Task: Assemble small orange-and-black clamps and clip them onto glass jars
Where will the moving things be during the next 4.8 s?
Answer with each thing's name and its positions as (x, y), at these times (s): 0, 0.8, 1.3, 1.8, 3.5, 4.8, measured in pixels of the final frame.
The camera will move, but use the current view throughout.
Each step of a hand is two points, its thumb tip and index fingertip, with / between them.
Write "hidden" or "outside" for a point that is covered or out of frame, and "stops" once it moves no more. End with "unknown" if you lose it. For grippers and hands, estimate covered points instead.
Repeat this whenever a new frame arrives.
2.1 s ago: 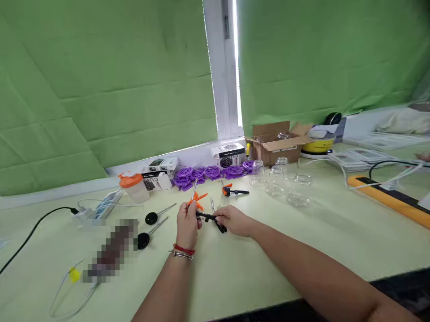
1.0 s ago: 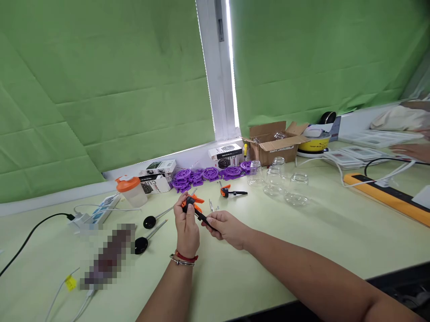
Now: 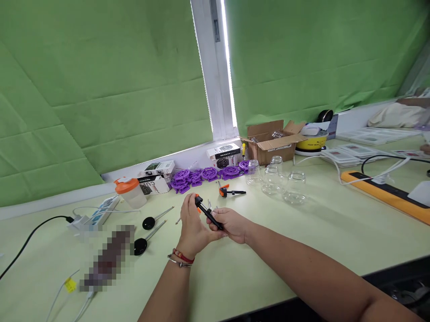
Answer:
left hand: (221, 229)/(197, 193) (223, 228)/(198, 193) (224, 225)/(200, 194) (221, 224)/(194, 194) (212, 220)/(194, 201) (213, 225)/(200, 206)
right hand: (208, 211)/(209, 221) (211, 215)/(212, 220) (212, 217)/(213, 218) (211, 210)/(211, 216) (222, 205)/(221, 207) (211, 216)/(206, 219)

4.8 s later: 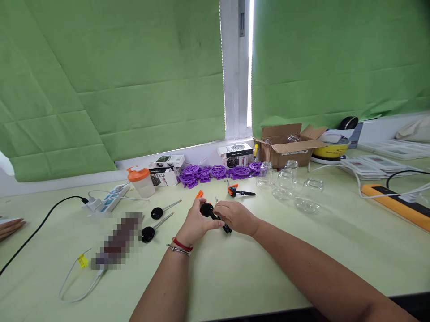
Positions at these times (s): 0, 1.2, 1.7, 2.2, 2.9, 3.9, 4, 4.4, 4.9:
orange-and-black clamp assembly: (209, 212) (209, 212) (207, 211) (206, 211) (206, 210) (207, 211) (207, 211) (206, 208) (205, 203)
left hand: (222, 223)/(209, 202) (222, 222)/(208, 202) (219, 221)/(207, 201) (218, 220)/(206, 202) (219, 221)/(207, 202) (221, 222)/(208, 203) (220, 222)/(208, 203) (220, 220)/(204, 200) (220, 223)/(199, 190)
right hand: (220, 213)/(215, 216) (219, 213)/(217, 214) (221, 216)/(215, 213) (221, 219)/(215, 214) (221, 222)/(212, 212) (220, 222)/(212, 211) (220, 221)/(213, 213) (214, 209)/(217, 222) (213, 216)/(214, 225)

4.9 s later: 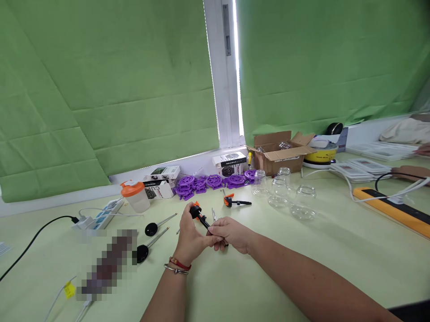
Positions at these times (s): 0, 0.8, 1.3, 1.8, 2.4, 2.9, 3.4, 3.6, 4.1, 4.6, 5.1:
orange-and-black clamp assembly: (200, 217) (218, 201) (223, 202) stops
black round cap with metal rod: (142, 253) (142, 253) (142, 253) (142, 253) (142, 253) (153, 251) (164, 248) (168, 248) (194, 226) (199, 223) (205, 224)
orange plastic lever: hidden (201, 219) (201, 219) (201, 219) (201, 219) (196, 217) (204, 208) (208, 202) (217, 203) (211, 213) (206, 219)
left hand: (216, 237)/(194, 204) (203, 215)/(198, 208) (202, 215)/(197, 208) (184, 220)/(182, 216) (174, 234)/(175, 230) (151, 234)/(149, 233) unknown
right hand: (208, 230)/(210, 240) (233, 204)/(233, 208) (236, 207)/(237, 211) (238, 207)/(239, 207) (233, 208)/(233, 206) (206, 225)/(203, 227) (211, 213)/(209, 215) (214, 207)/(214, 205) (225, 210)/(224, 213) (221, 219)/(219, 220) (219, 224)/(215, 219)

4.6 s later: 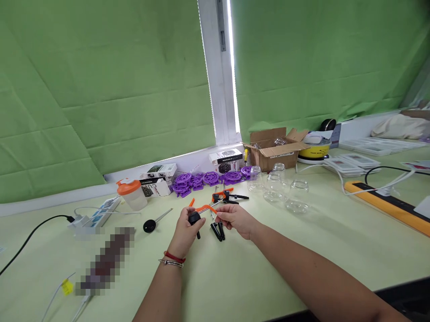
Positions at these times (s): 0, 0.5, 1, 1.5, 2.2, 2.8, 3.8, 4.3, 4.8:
black round cap with metal rod: (195, 218) (201, 219) (198, 219) (180, 214) (182, 214) (181, 214) (194, 214) (211, 220) (212, 223)
orange plastic lever: (206, 207) (201, 213) (201, 211) (183, 208) (184, 207) (183, 207) (195, 207) (214, 214) (210, 218)
small metal tube: hidden hidden hidden hidden (203, 212) (204, 211) (212, 197) (212, 206) (210, 210)
left hand: (205, 217)/(198, 212) (210, 224)/(203, 204) (203, 216)/(202, 205) (184, 206)/(180, 204) (186, 206)/(182, 204) (185, 206)/(181, 204) (202, 213)/(199, 204) (218, 221)/(219, 209) (221, 223)/(222, 215)
right hand: (217, 214)/(215, 215) (215, 219)/(211, 215) (215, 215)/(210, 213) (217, 215)/(216, 220) (213, 218)/(215, 220) (211, 218)/(213, 220) (215, 194)/(215, 195) (213, 205)/(215, 203) (212, 209)/(210, 203)

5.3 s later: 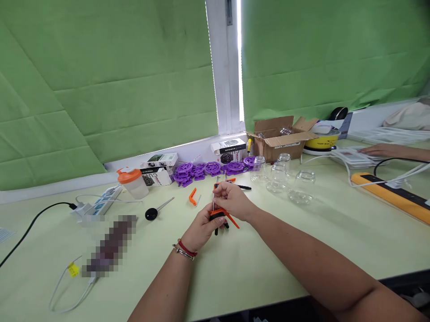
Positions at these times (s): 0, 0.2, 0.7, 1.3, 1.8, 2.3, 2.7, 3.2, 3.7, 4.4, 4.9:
black round cap with metal rod: (217, 216) (216, 215) (212, 215) (199, 205) (200, 205) (193, 203) stops
orange plastic lever: (224, 213) (223, 213) (211, 210) (206, 197) (207, 196) (198, 192) stops
black plastic handle sleeve: (226, 224) (226, 224) (226, 224) (226, 224) (226, 224) (226, 224) (222, 215) (225, 210) (220, 211) (210, 210) (208, 209)
left hand: (225, 216)/(225, 211) (224, 215)/(224, 213) (221, 213)/(222, 209) (201, 198)/(200, 191) (206, 202)/(207, 204) (199, 195)/(199, 203) (198, 196)/(198, 203) (200, 197)/(200, 203) (199, 196)/(200, 203) stops
right hand: (214, 200)/(215, 195) (215, 203)/(216, 200) (217, 207)/(215, 216) (209, 217)/(216, 222) (215, 218)/(220, 224) (221, 205)/(226, 210) (228, 223)/(231, 221) (229, 216)/(233, 215) (226, 215)/(227, 217) (217, 214)/(218, 220) (216, 211)/(218, 219)

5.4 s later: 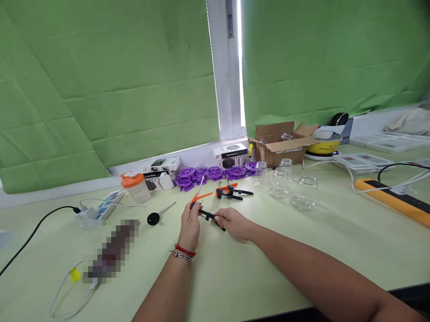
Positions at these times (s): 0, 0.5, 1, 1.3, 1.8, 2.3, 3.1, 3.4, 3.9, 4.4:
black round cap with metal rod: (195, 207) (193, 203) (192, 202) (193, 202) (199, 200) (202, 202) (204, 202) (205, 202) (194, 206) (196, 208)
orange plastic lever: (202, 197) (197, 196) (196, 200) (192, 207) (198, 195) (199, 195) (202, 196) (198, 197) (192, 198) (197, 203)
left hand: (198, 201)/(201, 204) (190, 203)/(191, 196) (197, 204)/(190, 196) (199, 204)/(193, 192) (220, 217)/(196, 189) (225, 226)/(202, 192) (226, 225)/(202, 193) (226, 225)/(204, 193) (202, 205)/(190, 193) (205, 206)/(198, 198)
right hand: (215, 219)/(216, 227) (209, 218)/(207, 226) (210, 214)/(208, 227) (210, 214)/(208, 227) (212, 211)/(214, 221) (213, 219)/(215, 224) (214, 213)/(217, 220) (214, 215)/(216, 222) stops

